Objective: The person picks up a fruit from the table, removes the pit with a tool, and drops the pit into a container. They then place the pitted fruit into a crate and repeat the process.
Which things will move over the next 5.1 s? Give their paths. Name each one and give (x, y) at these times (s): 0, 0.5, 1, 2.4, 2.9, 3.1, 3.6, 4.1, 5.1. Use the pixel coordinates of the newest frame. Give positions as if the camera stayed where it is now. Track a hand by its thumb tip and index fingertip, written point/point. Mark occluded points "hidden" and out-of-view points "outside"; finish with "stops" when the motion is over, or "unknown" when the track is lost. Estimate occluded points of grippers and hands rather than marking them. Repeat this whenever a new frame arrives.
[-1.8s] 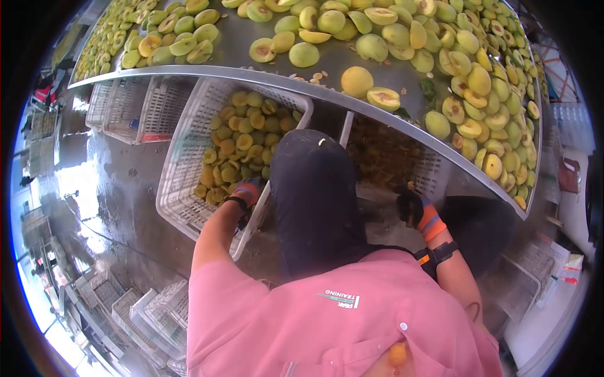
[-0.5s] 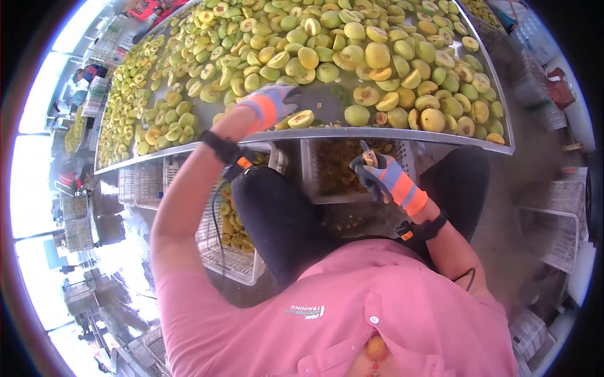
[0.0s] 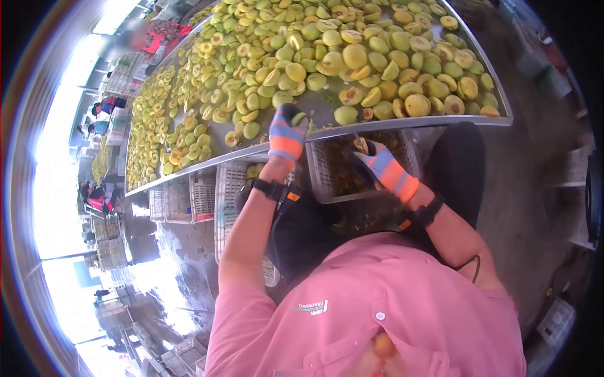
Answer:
pitting knife: (361, 144) (346, 150) (341, 157) (353, 159) (353, 166) (353, 170) (353, 178) (352, 185) (354, 165)
yellow-green peach half: (299, 119) (319, 148) (326, 153) hidden hidden hidden hidden (350, 163) hidden
left hand: (308, 122)/(298, 111) (294, 130)/(316, 131) (305, 133)/(321, 134) (334, 142)/(335, 135) (345, 138)/(341, 136) (351, 146)/(347, 141) (342, 156)/(343, 150) (341, 156)/(351, 156) (254, 163)/(254, 156)
right hand: (350, 151)/(348, 150) (339, 163)/(335, 154) (336, 170)/(335, 165) (343, 170)/(340, 163) (357, 173)/(355, 170) (345, 184)/(341, 180) (345, 195)/(340, 195) (356, 198)/(348, 203) (349, 177)/(353, 185)

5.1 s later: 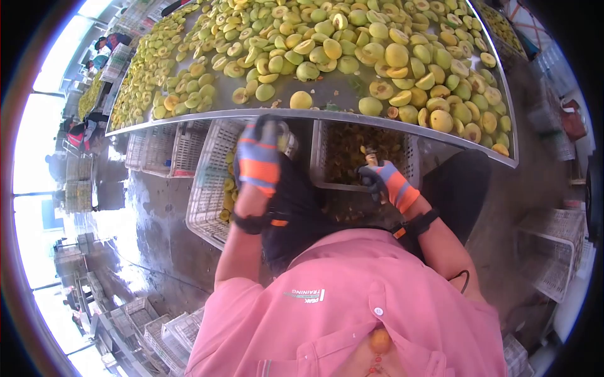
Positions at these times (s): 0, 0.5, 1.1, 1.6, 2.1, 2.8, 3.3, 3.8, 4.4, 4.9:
pitting knife: (371, 157) (367, 158) (340, 132) (334, 136) (338, 143) (347, 146) (353, 149) (356, 157) (359, 168) (355, 176)
green peach half: (240, 95) (246, 99) (259, 107) (315, 130) hidden hidden hidden hidden hidden hidden
left hand: (274, 124)/(274, 117) (238, 92)/(228, 85) (248, 87)/(265, 84) (300, 111)/(319, 109) (320, 121)/(317, 113) (347, 145)/(338, 134) (341, 121)/(352, 123) (347, 137)/(345, 127) (348, 142)/(356, 149) (345, 146)/(353, 145)
right hand: (363, 167)/(365, 177) (360, 167)/(366, 180) (331, 148)/(328, 147) (326, 161)/(316, 155) (333, 172)/(320, 157) (347, 180)/(338, 175) (344, 167)/(339, 166) (357, 173)/(352, 169) (356, 186)/(346, 182) (349, 190)/(347, 196)

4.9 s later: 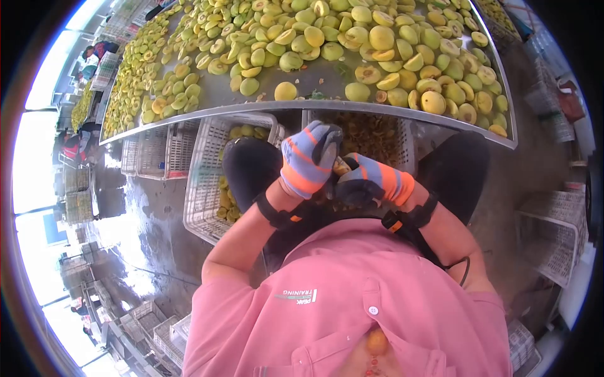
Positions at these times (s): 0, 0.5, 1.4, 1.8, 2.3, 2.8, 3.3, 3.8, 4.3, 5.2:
pitting knife: (341, 166) (350, 145) (352, 141) (362, 137) (344, 109) (337, 117) (340, 129) (337, 139) (348, 154) (359, 140)
yellow peach half: (285, 91) (285, 91) (285, 91) (294, 95) (311, 102) (325, 112) (325, 127) hidden hidden hidden
left hand: (327, 136)/(336, 133) (293, 125)/(300, 124) (237, 102)/(229, 97) (300, 91)/(284, 79) (332, 112)/(315, 85) (326, 109)/(326, 90) (339, 128)/(336, 107) (322, 114)/(318, 106) (343, 129)/(349, 134) (192, 203)/(179, 203)
right hand: (336, 181)/(334, 187) (347, 160)/(340, 161) (342, 153)/(340, 158) (351, 147)/(346, 150) (334, 125)/(341, 119) (330, 132)/(343, 135) (341, 146)/(338, 144) (330, 170)/(318, 161) (353, 177)/(350, 179) (348, 150)/(350, 146)

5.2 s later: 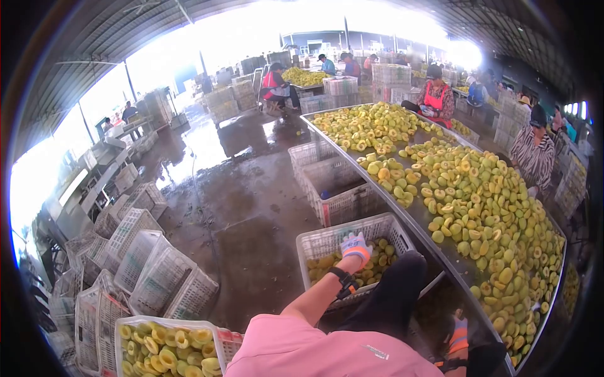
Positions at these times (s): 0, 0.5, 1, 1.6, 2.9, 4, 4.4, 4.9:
pitting knife: (459, 314) (473, 287) (485, 261) (474, 267) (477, 278) (464, 286) (473, 281) (471, 285)
green peach half: (476, 292) (476, 292) (476, 292) (459, 268) (458, 278) (454, 269) (458, 274) hidden
left hand: (369, 246)/(358, 234) (470, 249)/(468, 249) (464, 251)/(465, 255) (470, 244)/(476, 252) (474, 266)/(477, 267) (471, 257)/(472, 257) (474, 269)/(479, 261) (475, 276)/(480, 271)
right hand: (449, 315)/(452, 313) (482, 290)/(493, 287) (478, 261)/(481, 258) (466, 268)/(474, 256) (468, 278)/(471, 274) (458, 287)/(460, 283) (465, 285)/(460, 282) (461, 289)/(459, 287)

